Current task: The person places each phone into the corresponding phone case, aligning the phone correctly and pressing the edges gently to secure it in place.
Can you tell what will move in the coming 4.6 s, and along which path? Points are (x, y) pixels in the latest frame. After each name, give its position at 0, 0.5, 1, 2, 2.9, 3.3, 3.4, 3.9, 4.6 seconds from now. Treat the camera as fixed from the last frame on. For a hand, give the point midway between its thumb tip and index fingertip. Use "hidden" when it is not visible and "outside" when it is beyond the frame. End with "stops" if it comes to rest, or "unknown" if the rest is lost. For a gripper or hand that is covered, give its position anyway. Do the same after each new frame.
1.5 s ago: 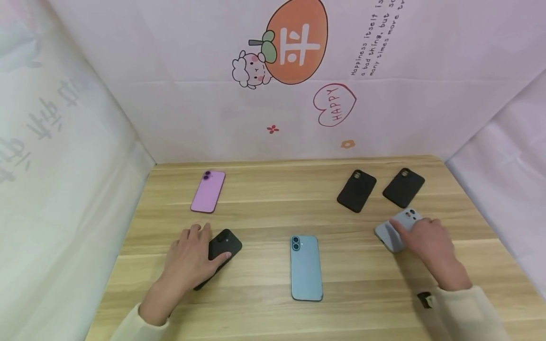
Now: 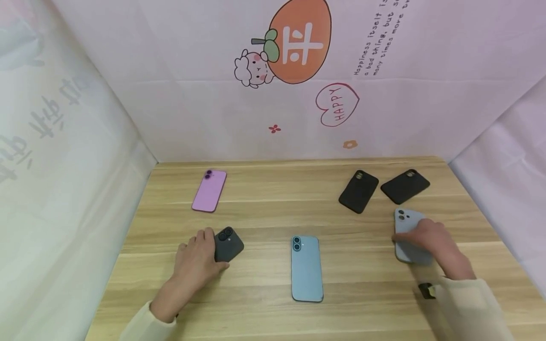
black phone: (222, 249) (220, 252) (217, 238) (238, 235) (273, 236) (270, 246) (270, 247) (284, 267) (286, 270)
light blue phone case: (412, 237) (410, 236) (405, 230) (375, 212) (305, 221) (287, 223) (284, 224) (280, 226) (279, 232)
left hand: (224, 252) (225, 254) (220, 241) (242, 215) (275, 216) (275, 209) (276, 209) (279, 209) (278, 213)
right hand: (414, 237) (415, 236) (412, 229) (377, 207) (307, 211) (289, 214) (286, 215) (282, 217) (291, 212)

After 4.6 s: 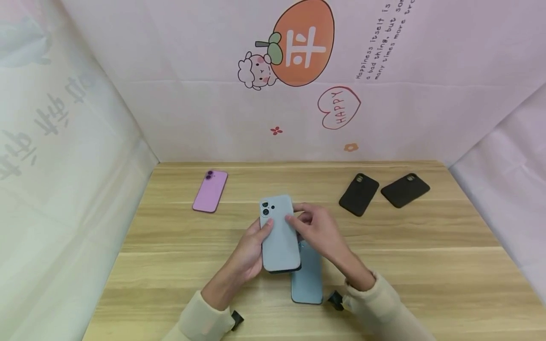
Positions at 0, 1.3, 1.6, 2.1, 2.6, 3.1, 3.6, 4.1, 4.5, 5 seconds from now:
light blue phone case: (280, 233) (289, 247) (288, 247) (284, 243) (284, 244) (287, 242) (283, 235) (280, 226) (282, 235) (283, 240)
left hand: (279, 214) (295, 227) (293, 225) (288, 223) (289, 223) (285, 226) (280, 221) (276, 214) (277, 211) (282, 214)
right hand: (292, 214) (288, 212) (290, 211) (297, 211) (299, 212) (302, 211) (298, 212) (296, 223) (297, 229) (296, 233)

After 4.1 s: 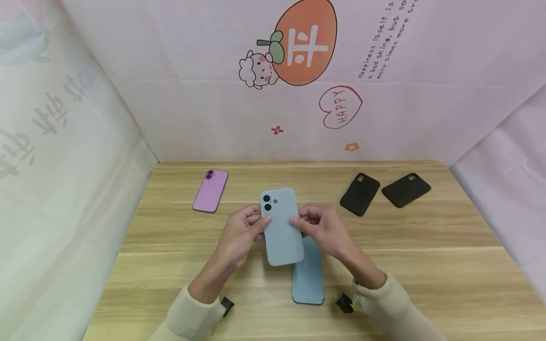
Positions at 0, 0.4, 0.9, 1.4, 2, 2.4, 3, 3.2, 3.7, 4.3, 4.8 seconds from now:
light blue phone case: (282, 226) (283, 236) (284, 240) (280, 222) (282, 222) (285, 223) (284, 222) (283, 221) (279, 216) stops
left hand: (277, 214) (279, 212) (283, 215) (267, 202) (269, 207) (274, 210) (274, 210) (272, 209) (268, 206) stops
right hand: (297, 223) (299, 229) (297, 233) (304, 224) (313, 213) (316, 213) (316, 213) (313, 214) (307, 220) (303, 233) (304, 234)

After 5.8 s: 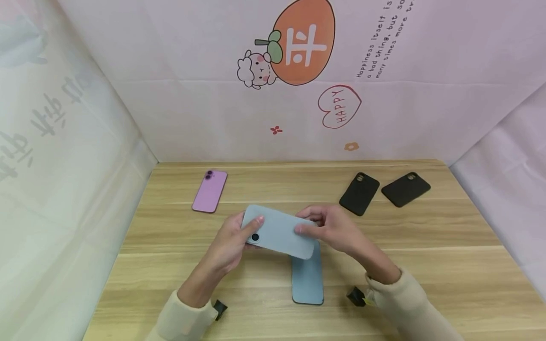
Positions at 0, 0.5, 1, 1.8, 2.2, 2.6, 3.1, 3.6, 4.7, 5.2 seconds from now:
light blue phone case: (280, 231) (282, 246) (272, 238) (256, 260) (256, 264) stops
left hand: (270, 216) (276, 229) (264, 226) (251, 252) (250, 257) (251, 257) (250, 253) (249, 253) (217, 202) (210, 195)
right hand: (301, 227) (290, 238) (287, 236) (272, 259) (272, 263) (272, 259) (272, 264) (273, 267) (312, 244) (314, 254)

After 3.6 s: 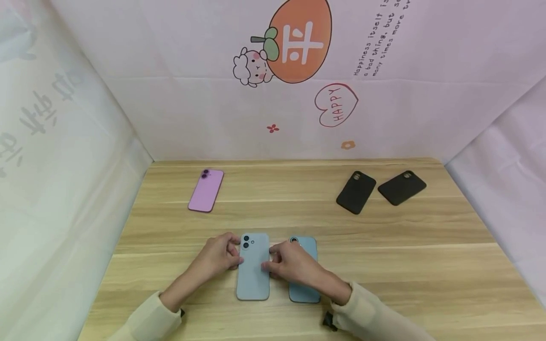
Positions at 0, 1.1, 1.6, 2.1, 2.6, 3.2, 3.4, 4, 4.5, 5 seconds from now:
left hand: (246, 252) (213, 201) (206, 194) (211, 197) (210, 194) (211, 194) (210, 194) (212, 192) (209, 186) (212, 181)
right hand: (270, 267) (309, 243) (311, 253) (304, 248) (324, 235) (354, 196) (359, 193) (358, 190) (360, 191) (362, 185)

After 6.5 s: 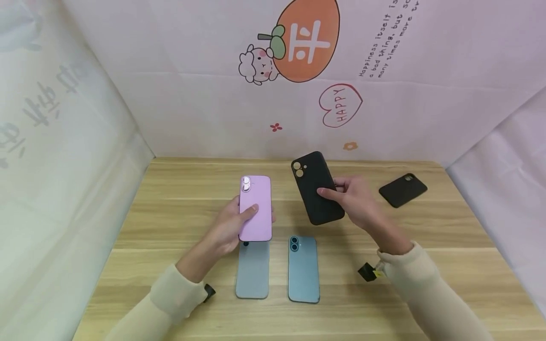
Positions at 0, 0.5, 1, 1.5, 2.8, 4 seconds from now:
pink phone: (255, 208) (270, 215) (265, 227) (279, 247) (285, 203) (287, 208)
black phone case: (318, 188) (301, 197) (284, 204) (276, 208) (288, 230) (289, 236)
left hand: (263, 200) (274, 205) (275, 198) (277, 199) (292, 217) (297, 229)
right hand: (323, 190) (306, 198) (289, 205) (281, 210) (299, 188) (291, 196)

